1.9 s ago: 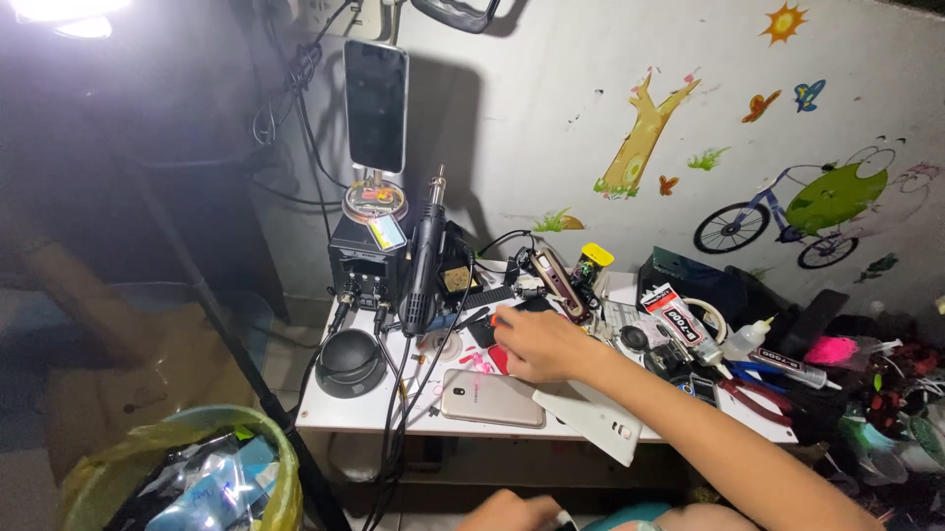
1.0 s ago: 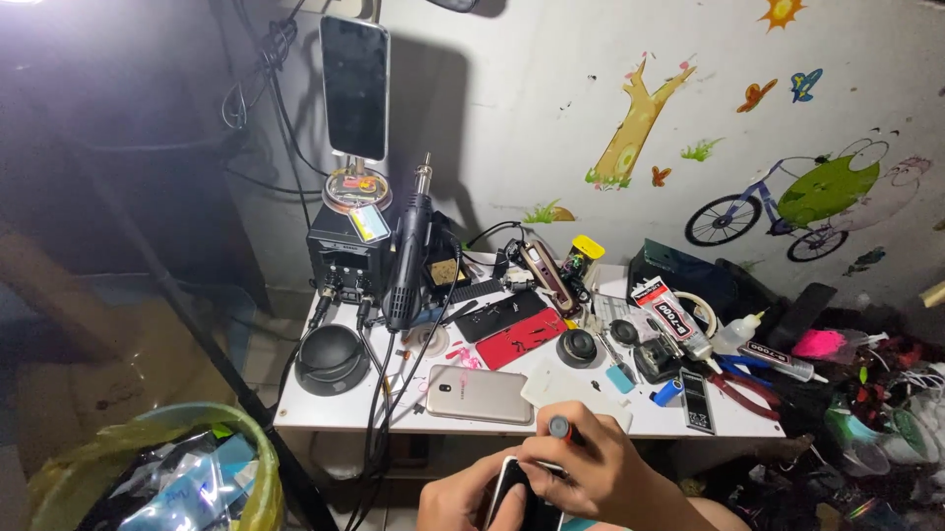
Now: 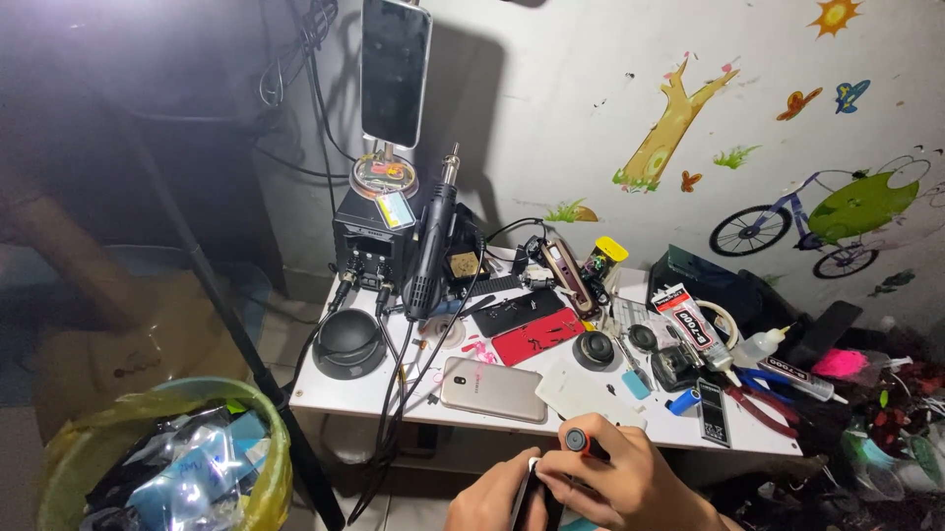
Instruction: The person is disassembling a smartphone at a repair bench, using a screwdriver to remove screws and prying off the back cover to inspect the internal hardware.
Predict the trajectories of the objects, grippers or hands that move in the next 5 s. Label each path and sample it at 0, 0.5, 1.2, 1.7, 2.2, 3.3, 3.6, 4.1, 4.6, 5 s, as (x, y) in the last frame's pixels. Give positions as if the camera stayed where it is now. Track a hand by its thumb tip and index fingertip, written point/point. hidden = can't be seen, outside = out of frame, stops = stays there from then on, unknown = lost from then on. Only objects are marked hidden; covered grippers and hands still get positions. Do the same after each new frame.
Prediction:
orange and black precision screwdriver: (577, 447) (591, 417) (591, 427) (645, 421) (603, 456) (588, 471) hidden hidden hidden hidden
white-framed smartphone with exposed black back: (537, 504) (547, 506) (557, 512) (572, 520) (562, 517) (554, 521) (545, 530) outside outside outside
left hand: (534, 491)/(541, 453) (540, 493)/(560, 461) (563, 496)/(565, 466) (554, 493)/(568, 484) (555, 499)/(574, 480) (551, 498)/(569, 482) (550, 484)/(567, 490) (536, 491)/(532, 457) (567, 487)/(577, 448) (552, 485)/(569, 463)
right hand: (551, 476)/(548, 462) (547, 472)/(549, 465) (554, 475)/(559, 472) (644, 418)/(689, 332) (592, 467)/(644, 413) (578, 483)/(611, 447) outside/(565, 517) outside/(515, 518) outside outside/(541, 492)

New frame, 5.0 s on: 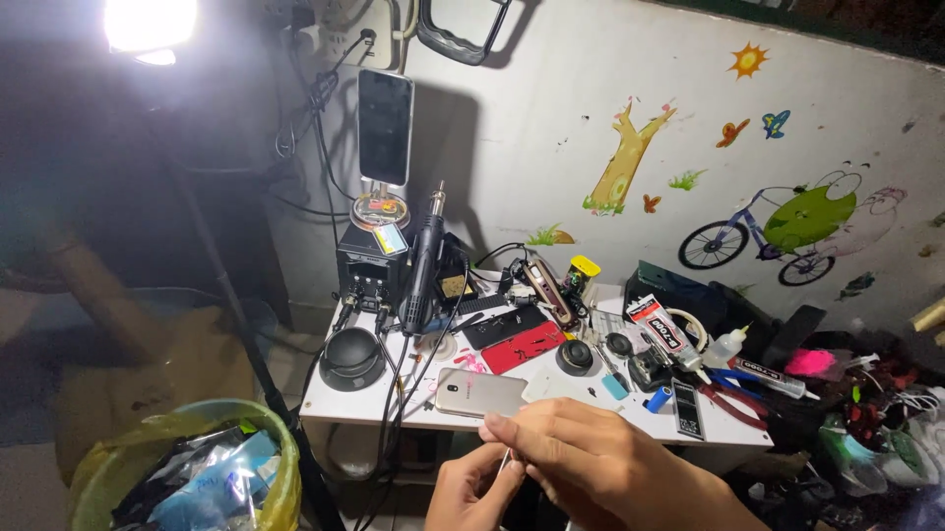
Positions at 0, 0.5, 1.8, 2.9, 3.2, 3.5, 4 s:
orange and black precision screwdriver: hidden (532, 454) (519, 450) (603, 385) (619, 373) (532, 347) (508, 341)
white-framed smartphone with exposed black back: (526, 506) (532, 516) (528, 507) (529, 513) (568, 503) (569, 495) (571, 482)
left hand: (523, 459)/(539, 443) (525, 459)/(545, 453) (524, 463)/(538, 454) (540, 459)/(552, 450) (566, 487)/(574, 475) (585, 517)/(590, 516) (537, 492)/(549, 474)
right hand: (530, 477)/(491, 429) (529, 489)/(496, 455) (538, 475)/(512, 422) (518, 477)/(516, 443) (598, 372)/(580, 347) (518, 366)/(508, 366) (497, 361)/(500, 366)

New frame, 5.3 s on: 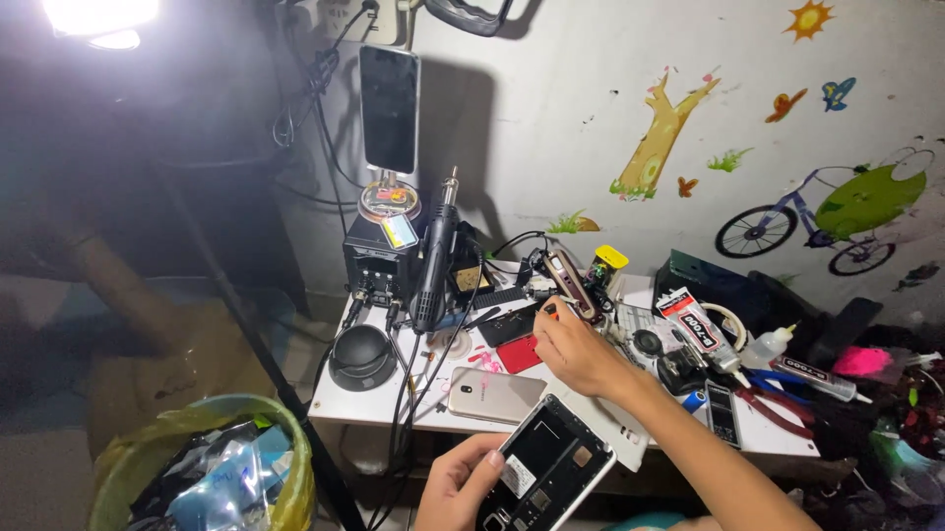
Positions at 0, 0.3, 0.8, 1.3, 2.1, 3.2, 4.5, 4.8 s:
orange and black precision screwdriver: (549, 311) (553, 314) (541, 312) (560, 313) (561, 321) (557, 325) (533, 324) (533, 332)
white-framed smartphone with exposed black back: (540, 472) (457, 442) (396, 411) (391, 411) (360, 426) (363, 428) (367, 417) (384, 408)
left hand: (503, 453)/(524, 444) (430, 440)/(428, 415) (390, 429)/(372, 396) (382, 435)/(355, 422) (311, 442)/(317, 417) (317, 439)/(315, 415) (331, 435)/(325, 421) (355, 431)/(327, 401)
right hand: (537, 336)/(550, 351) (535, 339)/(548, 354) (519, 332)/(531, 353) (541, 338)/(540, 344) (547, 345)/(547, 351) (551, 345)/(541, 347) (521, 344)/(533, 359) (523, 352)/(517, 357)

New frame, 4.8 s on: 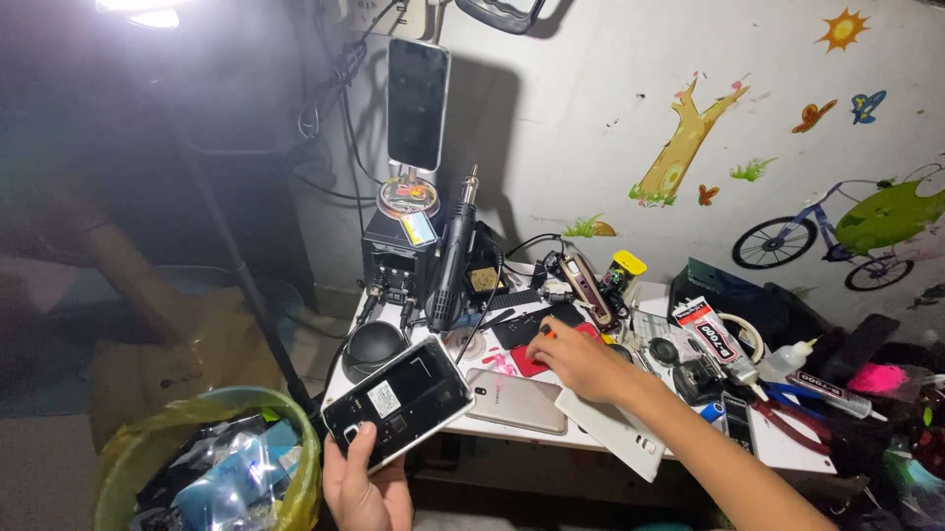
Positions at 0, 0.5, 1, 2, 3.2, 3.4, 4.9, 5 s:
orange and black precision screwdriver: (548, 333) (544, 429) (554, 478) hidden (560, 324) (571, 318) (574, 379) (575, 380)
white-framed smartphone with exposed black back: (397, 404) (447, 455) (492, 479) (501, 461) (436, 425) (439, 426) (510, 453) (511, 452)
left hand: (369, 427)/(340, 395) (412, 424)/(395, 394) (472, 435)/(474, 407) (449, 433)/(495, 433) (413, 422)/(415, 391) (416, 419)/(423, 393) (518, 449)/(526, 449) (520, 450)/(528, 453)
right hand: (538, 353)/(531, 358) (511, 423)/(488, 382) (511, 441)/(489, 387) (531, 426)/(508, 377) (545, 345)/(528, 342) (556, 317)/(541, 276) (561, 382)/(599, 298) (562, 386)/(600, 301)

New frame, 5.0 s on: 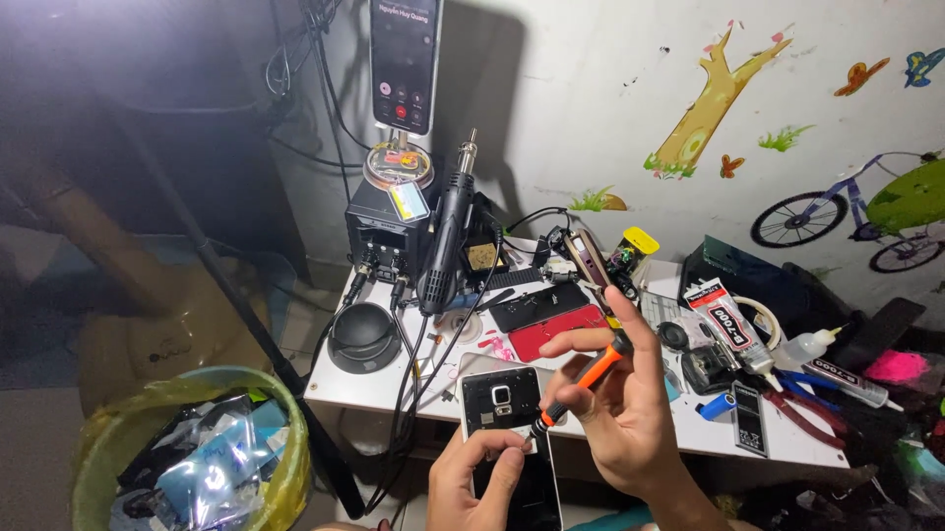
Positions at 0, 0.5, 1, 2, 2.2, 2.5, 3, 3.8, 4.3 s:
orange and black precision screwdriver: (582, 383) (590, 395) (593, 397) (601, 418) (581, 430) (581, 421) (547, 430) (529, 446) (526, 449)
white-framed smartphone with exposed black back: (508, 451) (509, 454) (507, 454) (510, 456) (510, 457) (513, 459) (522, 465) stops
left hand: (517, 450)/(526, 452) (521, 456)/(526, 456) (525, 461)/(524, 457) (529, 461)/(525, 461) (525, 457)/(521, 455) (525, 462)/(496, 401) (511, 470)/(471, 379) (513, 466)/(473, 381) (515, 455)/(479, 383)
right hand: (567, 391)/(613, 294) (574, 407)/(621, 310) (572, 416)/(624, 317) (567, 448)/(617, 362) (569, 448)/(624, 347) (571, 441)/(646, 383) (541, 452)/(578, 412) (532, 462)/(538, 439) (521, 473)/(530, 449)

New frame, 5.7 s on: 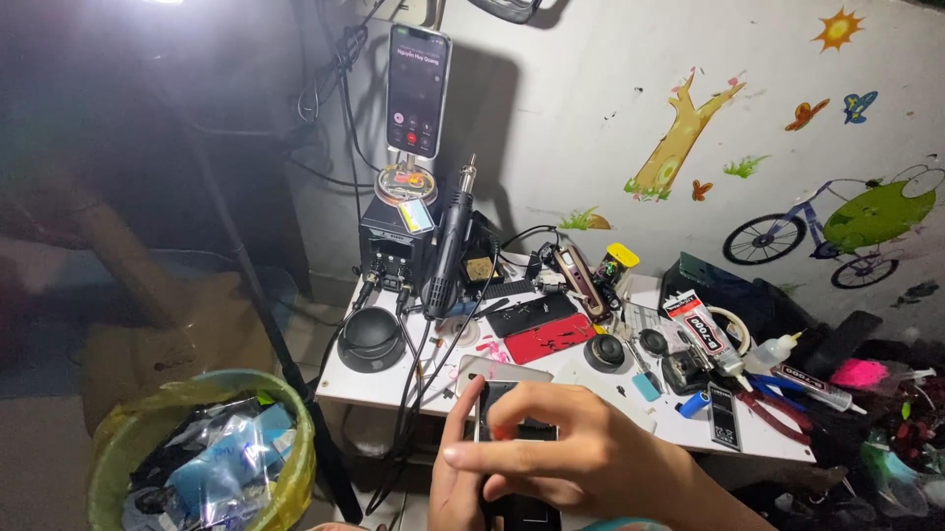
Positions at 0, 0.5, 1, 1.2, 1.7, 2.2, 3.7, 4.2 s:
orange and black precision screwdriver: hidden hidden hidden hidden hidden hidden outside (549, 496)
white-framed smartphone with exposed black back: (518, 462) (517, 466) (520, 467) (524, 466) (518, 467) (531, 485) (560, 498) (523, 465)
left hand: (488, 439)/(485, 386) (463, 438)/(469, 378) (460, 434)/(482, 385) (464, 433)/(483, 384) (464, 444)/(473, 394) (481, 455)/(486, 391) (529, 511)/(502, 422) (498, 486)/(469, 418)
right hand: (492, 475)/(459, 451) (511, 472)/(463, 437) (539, 441)/(477, 443) (509, 472)/(475, 443) (521, 463)/(463, 427) (553, 483)/(486, 453) outside (593, 530)/(568, 504)

